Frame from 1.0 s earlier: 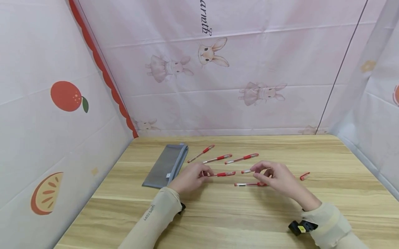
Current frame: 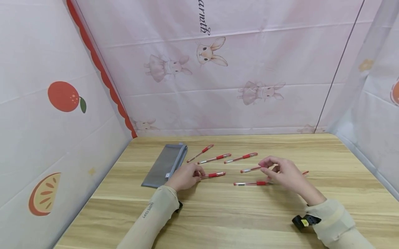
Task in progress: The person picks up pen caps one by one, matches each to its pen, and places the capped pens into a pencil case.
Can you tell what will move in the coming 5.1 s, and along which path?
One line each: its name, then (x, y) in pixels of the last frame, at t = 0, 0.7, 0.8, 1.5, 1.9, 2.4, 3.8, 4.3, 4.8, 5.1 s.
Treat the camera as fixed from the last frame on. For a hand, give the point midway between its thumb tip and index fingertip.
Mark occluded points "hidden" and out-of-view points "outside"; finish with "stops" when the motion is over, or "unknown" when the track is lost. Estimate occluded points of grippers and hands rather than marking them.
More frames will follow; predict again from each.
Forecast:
left hand: (201, 177) (200, 172) (200, 171) (211, 174) (219, 175) (231, 176) (245, 186) stops
right hand: (258, 167) (261, 165) (262, 164) (271, 162) (279, 158) (285, 162) (284, 174) stops

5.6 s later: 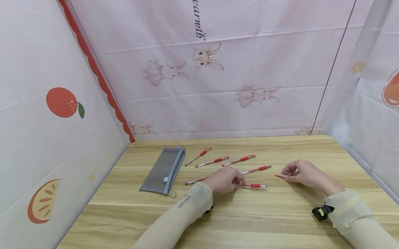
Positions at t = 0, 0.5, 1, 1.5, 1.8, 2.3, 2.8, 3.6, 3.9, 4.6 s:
red gel pen: (248, 185) (243, 183) (237, 180) (234, 179) (232, 180) (229, 182) (230, 183) (233, 185) stops
clear pen cap with red clip: (282, 176) (282, 178) (280, 177) (277, 178) (274, 180) (265, 183) (257, 185) (251, 186) stops
left hand: (238, 186) (234, 184) (228, 182) (224, 181) (222, 181) (218, 182) (220, 183) (223, 184) (224, 184) (227, 188)
right hand: (280, 178) (280, 178) (279, 179) (274, 180) (272, 182) (263, 185) (256, 186) (250, 186) stops

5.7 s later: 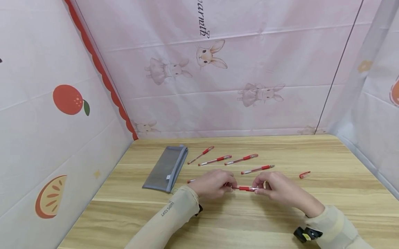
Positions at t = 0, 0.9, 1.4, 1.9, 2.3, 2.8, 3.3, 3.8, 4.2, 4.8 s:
left hand: (232, 190) (231, 192) (232, 192) (230, 192) (228, 193) (227, 194) (226, 192) (229, 185) (233, 179) (239, 171)
right hand: (251, 190) (249, 192) (251, 191) (256, 189) (258, 189) (260, 188) (263, 188) (268, 187) (275, 185) (295, 179)

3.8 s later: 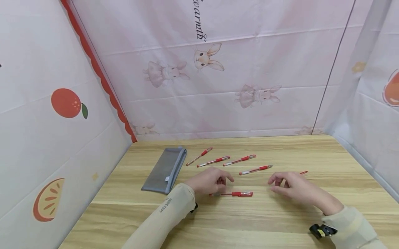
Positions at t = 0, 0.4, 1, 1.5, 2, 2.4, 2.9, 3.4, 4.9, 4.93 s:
clear pen cap with red clip: (304, 173) (304, 173) (304, 173) (304, 173) (304, 173) (300, 173) (298, 172) (296, 170) (292, 170) (292, 170)
left hand: (227, 186) (231, 180) (237, 172) (243, 170) (245, 169) (247, 171) (249, 172) (246, 172) (239, 173) (239, 173)
right hand: (266, 187) (273, 185) (292, 179) (306, 176) (303, 176) (299, 175) (294, 174) stops

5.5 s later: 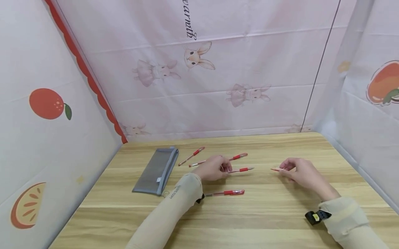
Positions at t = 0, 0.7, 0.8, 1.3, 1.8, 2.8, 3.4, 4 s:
red gel pen: (237, 171) (236, 172) (236, 172) (238, 173) (239, 175) (239, 174) (240, 176) (243, 178)
clear pen cap with red clip: (277, 169) (269, 170) (268, 170) (263, 172) (257, 173) (255, 173) (256, 175) (257, 176)
left hand: (228, 174) (225, 174) (225, 174) (225, 175) (226, 176) (233, 178) (234, 179) (238, 181)
right hand: (277, 171) (269, 169) (267, 170) (262, 172) (259, 173) stops

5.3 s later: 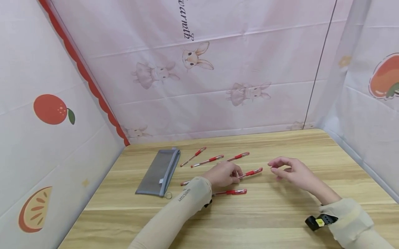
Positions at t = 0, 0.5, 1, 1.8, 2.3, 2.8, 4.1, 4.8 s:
left hand: (238, 180) (240, 180) (241, 179) (231, 172) (209, 165) (180, 164) (163, 175) (164, 174)
right hand: (266, 167) (268, 167) (270, 167) (267, 166) (257, 163) (238, 155) (195, 148) (192, 150)

